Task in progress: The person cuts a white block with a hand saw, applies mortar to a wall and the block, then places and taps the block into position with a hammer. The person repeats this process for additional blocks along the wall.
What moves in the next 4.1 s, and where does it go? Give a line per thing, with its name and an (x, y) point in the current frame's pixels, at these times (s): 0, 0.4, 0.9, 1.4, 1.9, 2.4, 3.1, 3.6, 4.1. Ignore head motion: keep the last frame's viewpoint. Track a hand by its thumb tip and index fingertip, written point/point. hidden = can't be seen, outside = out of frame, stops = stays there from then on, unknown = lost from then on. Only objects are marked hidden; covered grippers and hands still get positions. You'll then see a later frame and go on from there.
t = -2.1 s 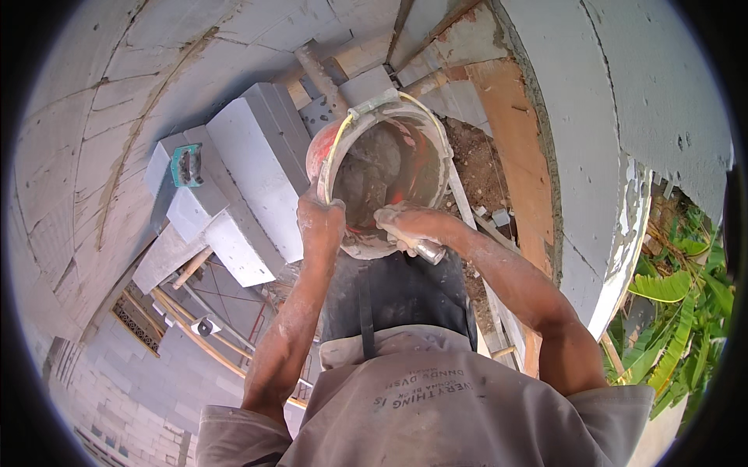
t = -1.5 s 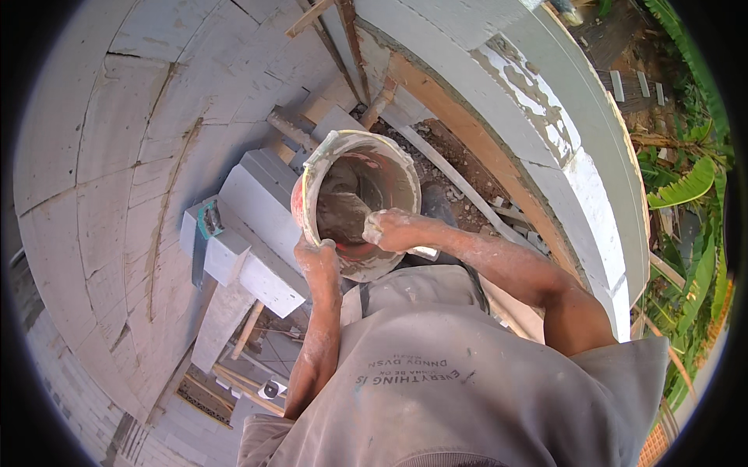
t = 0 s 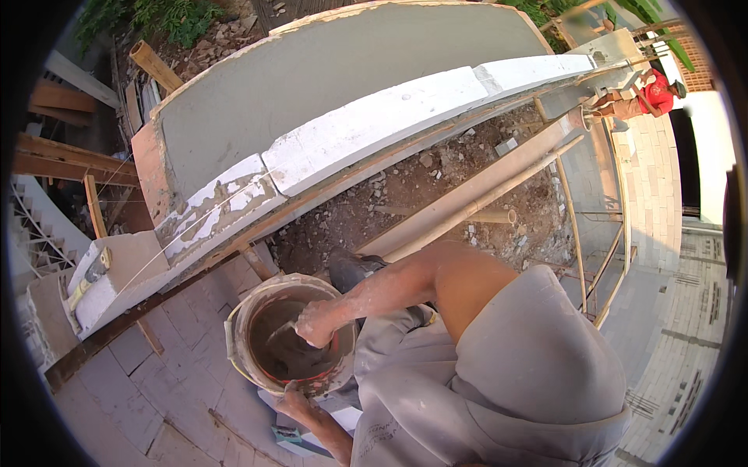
red mortar bucket: (292, 335) (302, 343) (306, 353) (315, 358) (336, 355) (353, 333) (363, 324) (360, 324) (367, 333)
mortar trowel: (286, 339) (305, 324) (318, 353) (328, 360) (356, 351) (340, 308) (374, 311) (358, 264) (306, 125)
left hand: (297, 383)/(275, 372) (310, 387)/(293, 380) (317, 394)/(304, 390) (334, 396)/(321, 391) (358, 387)/(348, 384) (378, 363)/(361, 362) (388, 354)/(371, 354) (388, 354)/(374, 354) (399, 357)/(381, 361)
right hand: (322, 335)/(316, 331) (336, 336)/(335, 332) (355, 357)/(354, 353) (361, 343)/(358, 339) (380, 342)/(379, 336) (364, 306)/(363, 299) (407, 295)/(405, 285) (394, 247)/(404, 241) (355, 132)/(350, 118)

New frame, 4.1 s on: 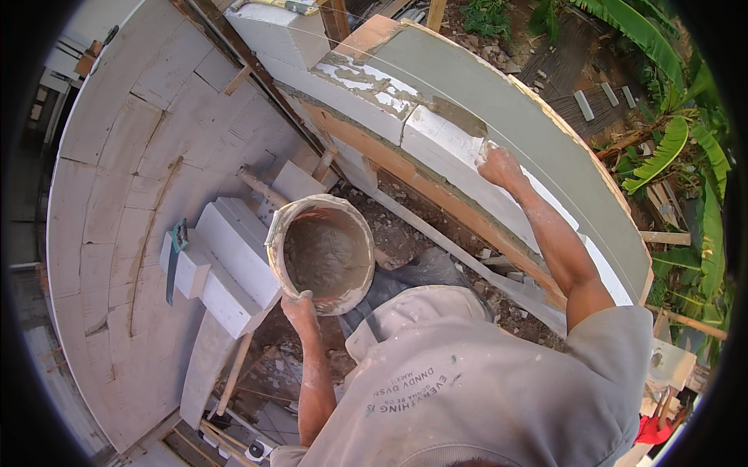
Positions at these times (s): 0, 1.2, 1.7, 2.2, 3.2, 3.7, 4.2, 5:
red mortar bucket: (321, 255) (323, 251) (349, 241) (382, 246) (368, 243) (375, 242) (355, 241) (369, 239)
mortar trowel: (466, 124) (359, 232) (371, 228) (497, 165) (452, 229) (393, 230) (491, 156) (378, 223)
left hand: (309, 293)/(298, 279) (312, 286)/(289, 269) (327, 274)/(317, 258) (349, 277)/(338, 252) (338, 276)/(324, 253) (353, 276)/(342, 261) (333, 276)/(318, 258) (350, 274)/(328, 250)
right hand: (482, 161)/(489, 155) (392, 250)/(393, 243) (393, 249)/(400, 253) (513, 200)/(516, 198) (455, 263)/(459, 252) (412, 254)/(421, 265) (501, 190)/(509, 186) (401, 242)/(404, 233)

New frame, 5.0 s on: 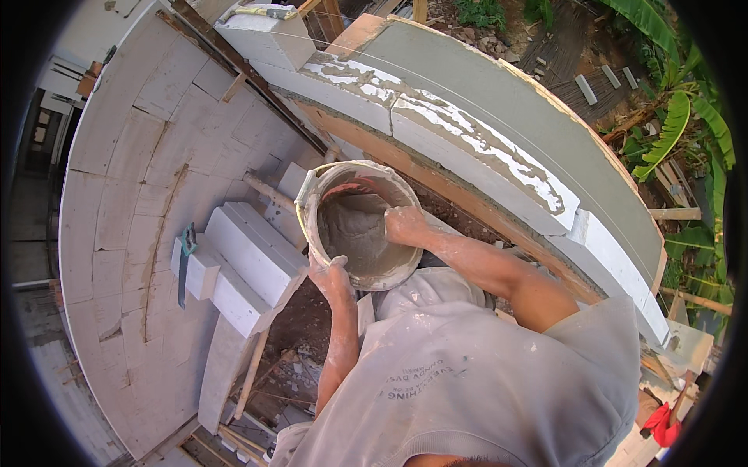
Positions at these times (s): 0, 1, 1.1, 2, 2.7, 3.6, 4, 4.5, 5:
red mortar bucket: (361, 225) (368, 227) (370, 226) (412, 230) (421, 211) (460, 229) (473, 255) (430, 261) (437, 261)
mortar trowel: (372, 210) (573, 198) (575, 201) (478, 257) (414, 240) (462, 251) (580, 228) (624, 268) (595, 272)
left hand: (344, 260)/(322, 238) (336, 258)/(322, 236) (339, 257)/(324, 233) (377, 251)/(373, 229) (396, 226)/(395, 201) (430, 243)/(433, 222) (443, 269)/(440, 249) (400, 286)/(396, 272) (410, 279)/(405, 260)
right hand: (395, 228)/(399, 220) (578, 230)/(582, 223) (583, 233)/(587, 226) (483, 283)/(492, 275) (426, 263)/(425, 265) (476, 283)/(480, 287) (589, 264)/(589, 263) (627, 291)/(631, 286) (575, 285)/(582, 288)

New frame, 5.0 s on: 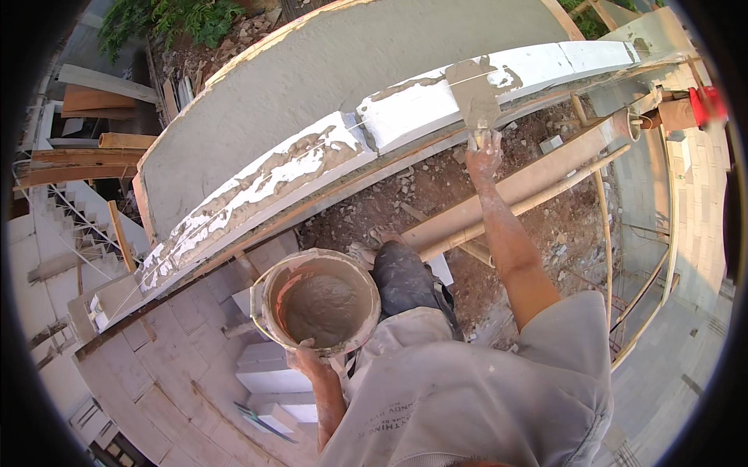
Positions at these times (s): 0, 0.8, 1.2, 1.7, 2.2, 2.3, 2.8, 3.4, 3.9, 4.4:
red mortar bucket: (318, 302) (309, 282) (325, 279) (357, 285) (369, 266) (370, 260) (388, 248) (394, 247) (393, 260) (392, 268)
mortar trowel: (476, 102) (339, 263) (353, 247) (483, 75) (467, 76) (466, 78) (425, 198) (416, 232) (515, 82) (490, 54)
left hand: (310, 343)/(297, 331) (305, 319)/(292, 302) (317, 320)/(304, 303) (351, 324)/(337, 311) (366, 311)/(352, 299) (366, 307)/(352, 295) (379, 288)/(366, 272) (389, 288)/(374, 274) (390, 309)/(372, 297) (391, 313)/(379, 303)
right hand: (472, 138)/(484, 130) (365, 285)/(373, 278) (396, 265)/(411, 261) (514, 88)/(517, 81) (493, 93)/(493, 87) (496, 91)/(498, 85) (463, 208)/(463, 197) (452, 243)/(455, 239) (547, 107)/(547, 101) (529, 77)/(526, 64)

